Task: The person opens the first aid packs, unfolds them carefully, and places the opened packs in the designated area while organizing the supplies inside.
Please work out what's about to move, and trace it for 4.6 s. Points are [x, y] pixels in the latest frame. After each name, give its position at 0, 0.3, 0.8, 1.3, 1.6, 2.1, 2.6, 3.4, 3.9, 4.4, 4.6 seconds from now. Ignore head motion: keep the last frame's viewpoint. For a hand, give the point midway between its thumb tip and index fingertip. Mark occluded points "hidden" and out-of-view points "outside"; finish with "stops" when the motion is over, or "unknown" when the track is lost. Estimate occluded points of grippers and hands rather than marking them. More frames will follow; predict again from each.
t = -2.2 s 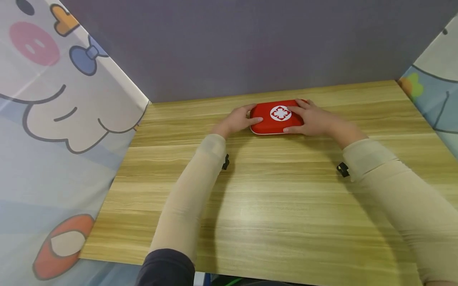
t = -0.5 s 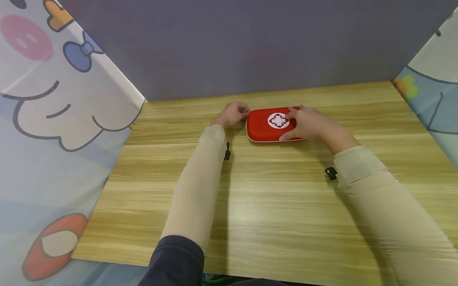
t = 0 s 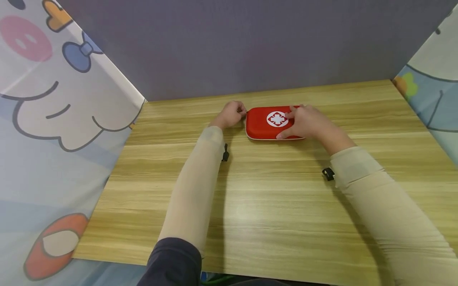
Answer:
left hand: [245, 112] [241, 115] [239, 127] [240, 135] [240, 135] [241, 140] [243, 142] stops
right hand: [283, 125] [282, 124] [281, 123] [281, 122] [281, 121] [279, 121] [278, 123] [277, 125] [276, 126] stops

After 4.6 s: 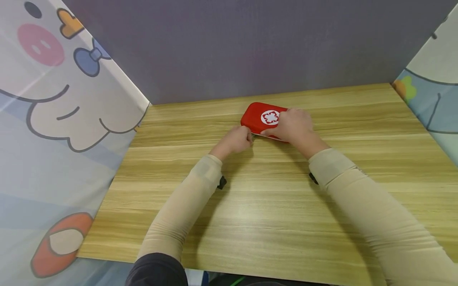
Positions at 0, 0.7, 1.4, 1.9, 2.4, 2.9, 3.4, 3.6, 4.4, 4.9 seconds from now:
red zippered first aid case: [269, 122] [273, 126] [275, 129] [279, 131] [280, 130] [279, 126] stops
left hand: [248, 143] [244, 140] [249, 138] [253, 138] [255, 137] [254, 141] [255, 144] [254, 146] [256, 151] [256, 153]
right hand: [274, 129] [278, 142] [279, 147] [279, 151] [278, 149] [277, 144] stops

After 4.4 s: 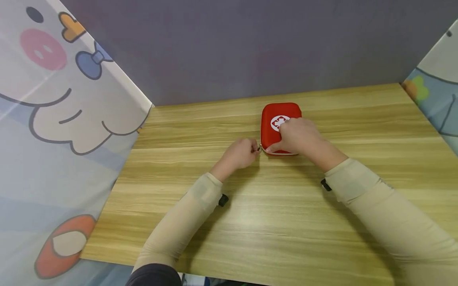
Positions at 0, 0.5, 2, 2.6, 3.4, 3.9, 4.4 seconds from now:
red zippered first aid case: [281, 129] [280, 129] [292, 137] stops
left hand: [257, 154] [258, 156] [249, 154] [250, 151] [251, 156] [251, 159] [253, 163]
right hand: [279, 148] [277, 147] [277, 147] [272, 143] stops

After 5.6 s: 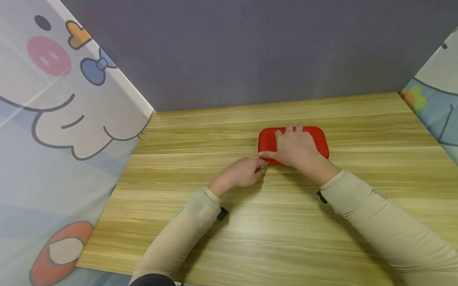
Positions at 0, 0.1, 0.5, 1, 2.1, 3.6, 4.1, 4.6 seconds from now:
red zippered first aid case: [293, 145] [293, 145] [293, 145] [278, 141] [277, 152] [278, 143] [281, 143] [283, 141]
left hand: [262, 175] [263, 176] [264, 177] [256, 162] [263, 156] [260, 152] [258, 151] [249, 149]
right hand: [273, 146] [273, 147] [274, 148] [274, 159] [299, 163] [289, 145] [301, 139] [320, 122]

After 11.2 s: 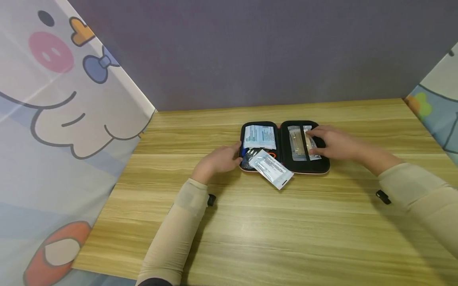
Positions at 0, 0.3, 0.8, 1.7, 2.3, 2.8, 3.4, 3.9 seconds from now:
clear packet of cotton swabs: [304, 143] [300, 142] [297, 142] stops
white printed sachet: [271, 169] [271, 169] [271, 169] [271, 169] [271, 168] [295, 133] [316, 139] [316, 143]
right hand: [312, 144] [309, 140] [308, 140] [275, 164] [274, 163] [303, 132] [327, 134] [326, 136]

